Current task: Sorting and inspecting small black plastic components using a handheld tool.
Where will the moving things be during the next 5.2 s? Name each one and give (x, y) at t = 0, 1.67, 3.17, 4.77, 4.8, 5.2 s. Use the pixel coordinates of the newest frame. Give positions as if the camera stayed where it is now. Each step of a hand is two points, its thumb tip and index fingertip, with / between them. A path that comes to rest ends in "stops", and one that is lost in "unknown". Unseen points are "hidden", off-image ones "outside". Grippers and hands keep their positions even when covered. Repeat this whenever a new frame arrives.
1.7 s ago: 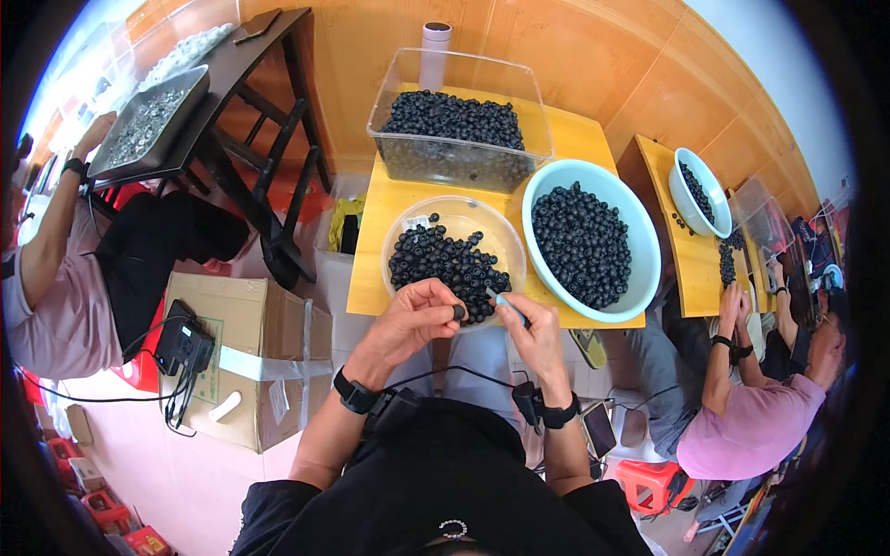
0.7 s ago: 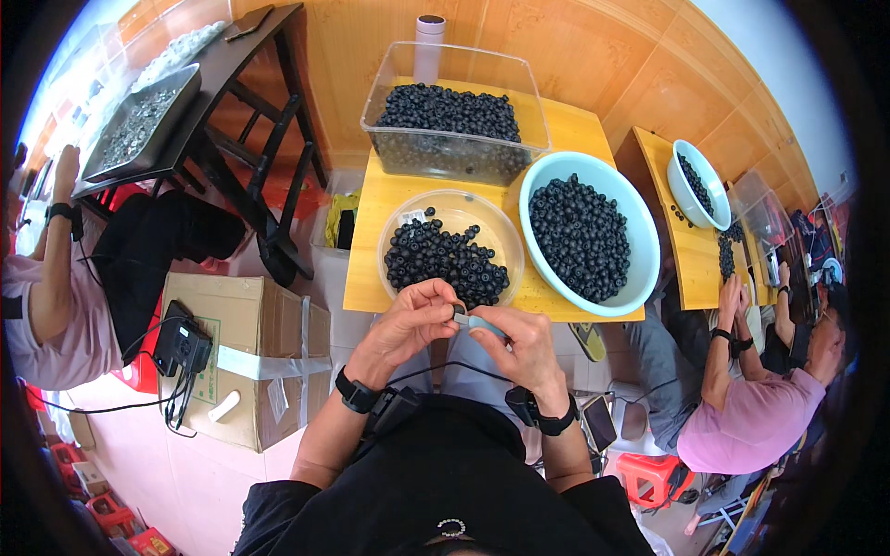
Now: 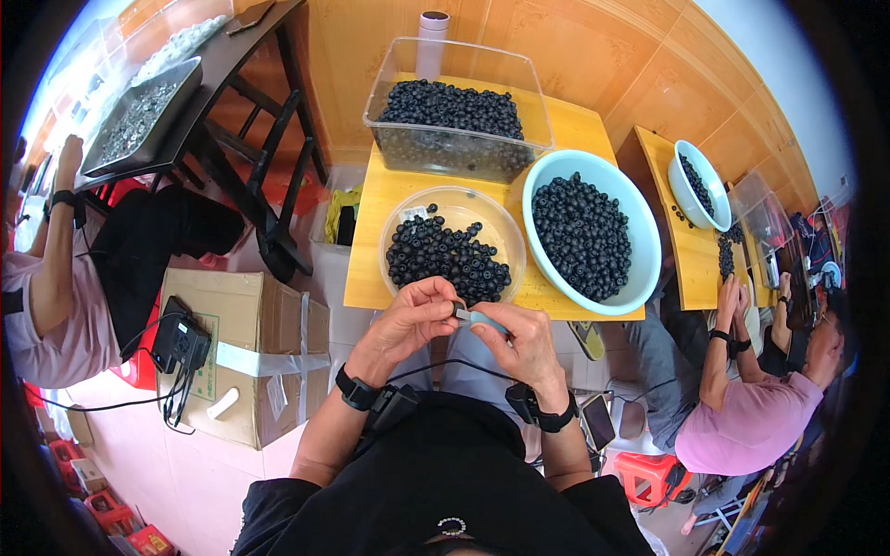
small light-blue handled knife: (478, 318) (587, 278) (475, 313) stops
left hand: (445, 303)/(447, 296) (456, 292)/(462, 282) (447, 300)/(449, 294) stops
right hand: (475, 326)/(478, 311) (579, 281)/(589, 272) (477, 316)/(477, 306) (481, 326)/(482, 319) stops

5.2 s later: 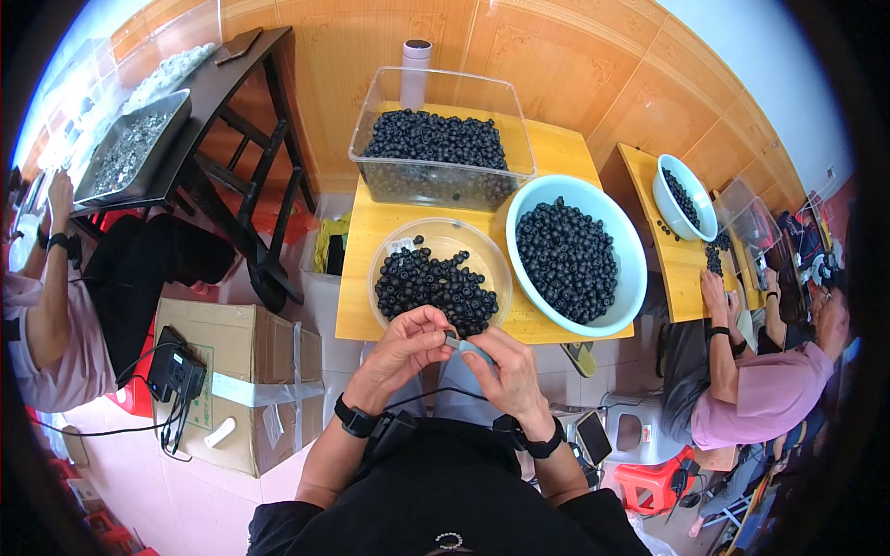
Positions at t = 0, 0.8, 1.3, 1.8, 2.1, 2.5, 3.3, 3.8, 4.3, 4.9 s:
small light-blue handled knife: (467, 347) (514, 328) (562, 288) (562, 290) (564, 288) (486, 330) (469, 334) (481, 331) (466, 343) (464, 354)
left hand: (440, 333)/(440, 323) (433, 332)/(431, 318) (421, 334)/(426, 319) (427, 329)/(429, 321) (433, 322)/(430, 312) (438, 320)/(443, 306) (440, 323)/(443, 317) (437, 328)/(439, 319) (436, 330)/(440, 320) (443, 344)/(447, 328)
right hand: (466, 354)/(469, 348) (503, 333)/(509, 319) (555, 296)/(563, 288) (555, 297)/(563, 290) (557, 295)/(565, 288) (487, 335)/(487, 320) (468, 343)/(468, 327) (479, 339)/(482, 323) (466, 352)/(468, 336) (455, 362)/(457, 336)

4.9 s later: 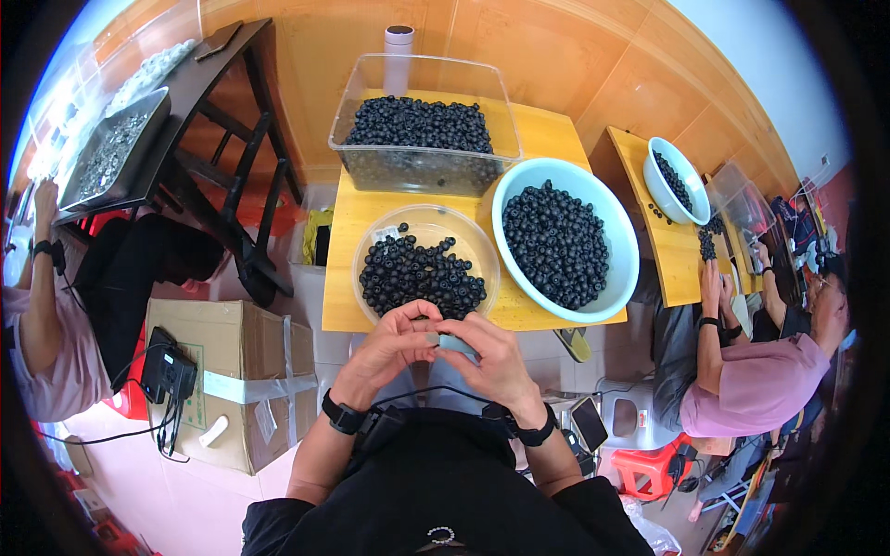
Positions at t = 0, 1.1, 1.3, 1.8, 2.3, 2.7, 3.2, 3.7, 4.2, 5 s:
small light-blue handled knife: (452, 343) (558, 277) (558, 278) (487, 314) (460, 324) (459, 325) (485, 312) (470, 330) (575, 276) (567, 280)
small black plastic component: hidden hidden hidden (442, 309) (444, 313) (442, 316) (439, 324) (442, 347) hidden hidden
left hand: (430, 333)/(434, 317) (435, 324)/(436, 310) (434, 322)/(436, 309) (433, 308)/(439, 297) (430, 310)/(437, 301) (429, 314)/(433, 306) (430, 322)/(430, 312) (436, 346)/(440, 328) (421, 305)/(421, 294) (438, 287)/(442, 281)
right hand: (444, 351)/(444, 324) (551, 286)/(560, 279) (551, 285)/(560, 279) (489, 318)/(490, 303) (455, 331)/(460, 318) (454, 330)/(459, 318) (472, 317)/(476, 307) (441, 349)/(440, 334) (559, 284)/(567, 268) (557, 286)/(564, 276)

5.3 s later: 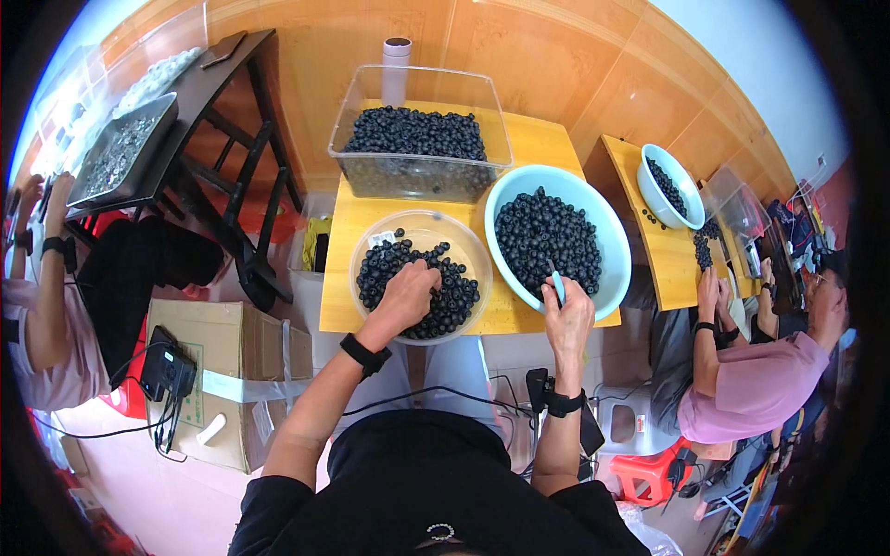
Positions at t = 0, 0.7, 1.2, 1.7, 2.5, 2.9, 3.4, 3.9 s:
small light-blue handled knife: (556, 281) (459, 321) (451, 322) (476, 286) (469, 317) (455, 337) (560, 284) (545, 291)
small black plastic component: hidden (432, 305) (435, 308) (436, 327) (437, 333) (442, 330) hidden hidden
left hand: (426, 291)/(433, 286) (421, 304)/(432, 292) (423, 307)/(429, 296) (422, 323)/(428, 314) (427, 332)/(432, 319) (432, 332)/(434, 325) (398, 290)/(397, 278) (406, 289)/(406, 277)
right hand: (547, 288)/(554, 280) (460, 325)/(460, 314) (448, 329)/(451, 313) (471, 301)/(473, 293) (446, 331)/(446, 324) (443, 342)/(448, 323) (548, 289)/(557, 270) (544, 295)/(548, 286)

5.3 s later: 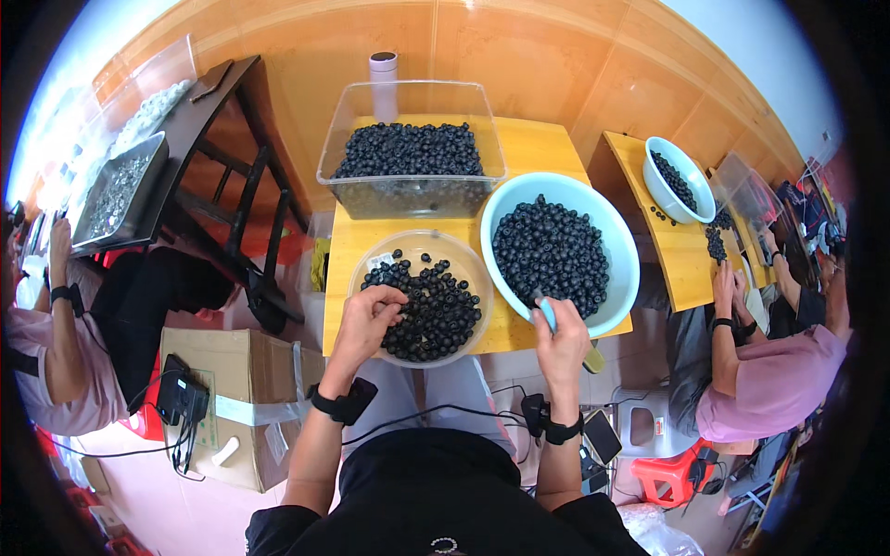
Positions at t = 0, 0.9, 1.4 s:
small light-blue handled knife: (545, 310) (438, 345) (439, 348)
left hand: (398, 308)/(405, 299) (410, 336)/(413, 323) (410, 339)/(413, 327)
right hand: (540, 315)/(543, 305) (438, 355)/(439, 339) (439, 357)/(438, 341)

